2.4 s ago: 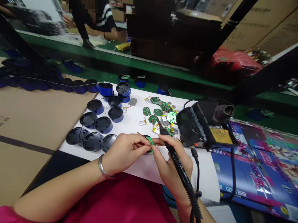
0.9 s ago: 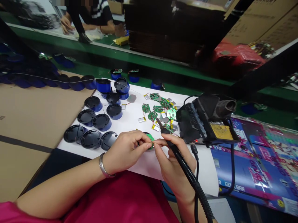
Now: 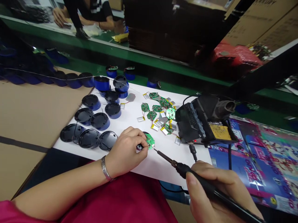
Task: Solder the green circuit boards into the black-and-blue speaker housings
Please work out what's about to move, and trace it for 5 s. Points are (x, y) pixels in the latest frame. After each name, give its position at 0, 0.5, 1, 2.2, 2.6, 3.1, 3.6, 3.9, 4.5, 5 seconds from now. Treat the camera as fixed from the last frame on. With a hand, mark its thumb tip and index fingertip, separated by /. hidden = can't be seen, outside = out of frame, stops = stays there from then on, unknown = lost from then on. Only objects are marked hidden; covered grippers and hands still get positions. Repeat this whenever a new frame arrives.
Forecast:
black soldering iron: (205, 185) (191, 186) (186, 184) (172, 163) (167, 167) (177, 163) (205, 152) (202, 152) (198, 151) (196, 157)
right hand: (188, 171)/(198, 176) (174, 177)/(182, 177) (169, 170)/(179, 175) (159, 146)/(158, 140) (154, 151)/(153, 146) (162, 149)/(164, 138) (182, 144)/(187, 146) (180, 144)/(185, 148) (176, 144)/(184, 148) (173, 152)/(181, 152)

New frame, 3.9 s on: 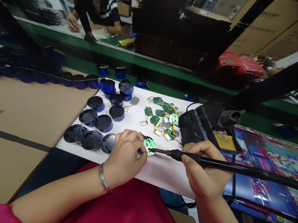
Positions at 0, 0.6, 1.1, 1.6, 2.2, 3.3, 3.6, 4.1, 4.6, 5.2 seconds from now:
black soldering iron: (207, 162) (203, 160) (201, 167) (207, 172) (177, 168) (184, 167) (182, 163) (182, 161) (183, 163) (207, 178)
round green circuit board: (149, 146) (149, 146) (149, 146) (149, 147) (149, 147) (168, 136) (172, 82) (165, 76) (157, 75) (157, 75)
black-and-blue speaker housing: (144, 146) (144, 146) (144, 146) (144, 147) (144, 146) (159, 134) (166, 83) (159, 79) (153, 79) (153, 79)
black-and-blue speaker housing: (109, 143) (109, 143) (109, 143) (109, 143) (109, 143) (109, 143) (109, 143) (109, 143) (111, 144) (141, 147)
left hand: (143, 149)/(145, 156) (143, 149)/(144, 156) (142, 150)/(143, 156) (142, 148)/(143, 155) (144, 149)/(144, 155) (148, 143)/(149, 141) (161, 91)/(159, 88) (161, 82)/(157, 80) (108, 152)/(121, 143) (146, 117)/(154, 115)
right hand: (183, 152)/(189, 157) (180, 151)/(188, 156) (177, 159)/(185, 161) (186, 160)/(194, 164) (163, 153)/(162, 146) (173, 156)/(174, 147) (173, 155)/(175, 147) (172, 151)/(176, 144) (173, 153)/(177, 147) (191, 158)/(194, 149)

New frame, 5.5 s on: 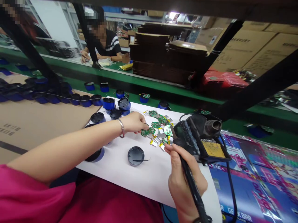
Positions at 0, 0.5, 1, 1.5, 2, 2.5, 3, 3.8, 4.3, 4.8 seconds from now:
black soldering iron: (188, 173) (175, 170) (172, 172) (155, 180) (166, 170) (170, 167) (166, 168) (194, 175) (182, 194) (180, 195)
round green circuit board: (145, 132) (152, 141) (154, 145) (141, 153) stops
left hand: (147, 128)/(144, 129) (152, 139)/(148, 139) (138, 168)/(143, 152) (134, 156)/(136, 157) (141, 157)/(145, 159) (142, 154)/(143, 158) (142, 155)/(145, 158) (140, 158)/(141, 162) stops
right hand: (173, 154)/(173, 146) (158, 148)/(164, 141) (161, 150)/(164, 144) (147, 162)/(146, 155) (151, 157)/(152, 150) (153, 156)/(156, 148) (150, 156)/(152, 148) (179, 168)/(181, 155) (166, 179)/(173, 182) (165, 187)/(170, 184)

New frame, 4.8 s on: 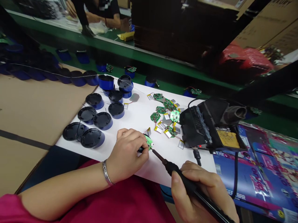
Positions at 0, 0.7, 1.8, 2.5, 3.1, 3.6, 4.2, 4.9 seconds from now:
black soldering iron: (193, 189) (179, 196) (172, 165) (165, 171) (166, 171) (207, 153) (199, 153) (198, 163)
left hand: (144, 146)/(146, 151) (145, 146)/(146, 151) (145, 146)/(145, 152) (140, 148)/(142, 153) (138, 150)/(140, 154) stops
right hand: (174, 177)/(183, 178) (167, 178)/(170, 183) (160, 148)/(156, 143) (153, 154)/(153, 149) (154, 155)/(155, 149) (183, 145)/(188, 146) (176, 147)/(183, 150) (174, 156)/(184, 158)

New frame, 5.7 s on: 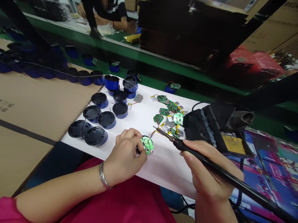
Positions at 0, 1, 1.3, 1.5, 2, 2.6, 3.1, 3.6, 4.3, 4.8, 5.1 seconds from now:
black soldering iron: (207, 162) (176, 172) (190, 170) (188, 168) (186, 162) (192, 116) (178, 117) (175, 115) (173, 114) (173, 114) (183, 118)
black-and-blue speaker housing: (143, 146) (146, 145) (152, 131) (163, 90) (152, 77) (129, 66) stops
round green circuit board: (147, 145) (149, 145) (157, 131) (169, 89) (150, 78) (123, 63) stops
left hand: (139, 151)/(142, 156) (145, 151)/(143, 149) (151, 139)/(148, 136) (163, 98)/(160, 94) (164, 71)/(160, 66) (113, 83)/(108, 86) (96, 109)/(92, 114) (98, 108)/(95, 113) (91, 108)/(89, 113) (98, 136)/(95, 124) (100, 142)/(96, 127)
right hand: (184, 153)/(187, 144) (165, 155)/(164, 146) (176, 155)/(185, 148) (176, 155)/(184, 148) (177, 152)/(182, 144) (183, 102)/(179, 101) (172, 105)/(168, 106) (170, 104)/(166, 106) (168, 104)/(164, 105) (167, 103)/(164, 102) (176, 105)/(175, 101)

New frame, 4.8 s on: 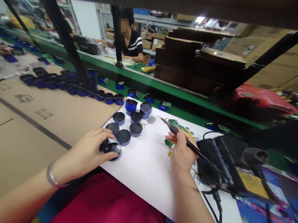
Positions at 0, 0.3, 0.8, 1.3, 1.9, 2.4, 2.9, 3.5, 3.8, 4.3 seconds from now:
black soldering iron: (186, 141) (196, 148) (233, 178) (227, 181) (205, 180) (190, 198) (192, 206) (199, 194) stops
black-and-blue speaker housing: (113, 152) (113, 152) (160, 174) (162, 173) (162, 173) (161, 174) (162, 174) stops
round green circuit board: (169, 142) (169, 142) (169, 142) (171, 143) (178, 151) (168, 165) (166, 174) (166, 177) stops
left hand: (117, 153)/(114, 140) (115, 159)/(113, 143) (169, 167)/(162, 152) (170, 144)/(168, 142) (173, 150)/(169, 139) (158, 173)/(163, 177) (164, 170)/(167, 173) (165, 173)/(170, 177) (166, 173)/(170, 176) (166, 173)/(171, 178)
right hand: (180, 131)/(177, 129) (190, 135)/(188, 130) (218, 155)/(217, 148) (210, 160)/(207, 151) (185, 155)/(188, 150) (173, 172)/(178, 165) (172, 182)/(177, 174) (176, 175)/(180, 167) stops

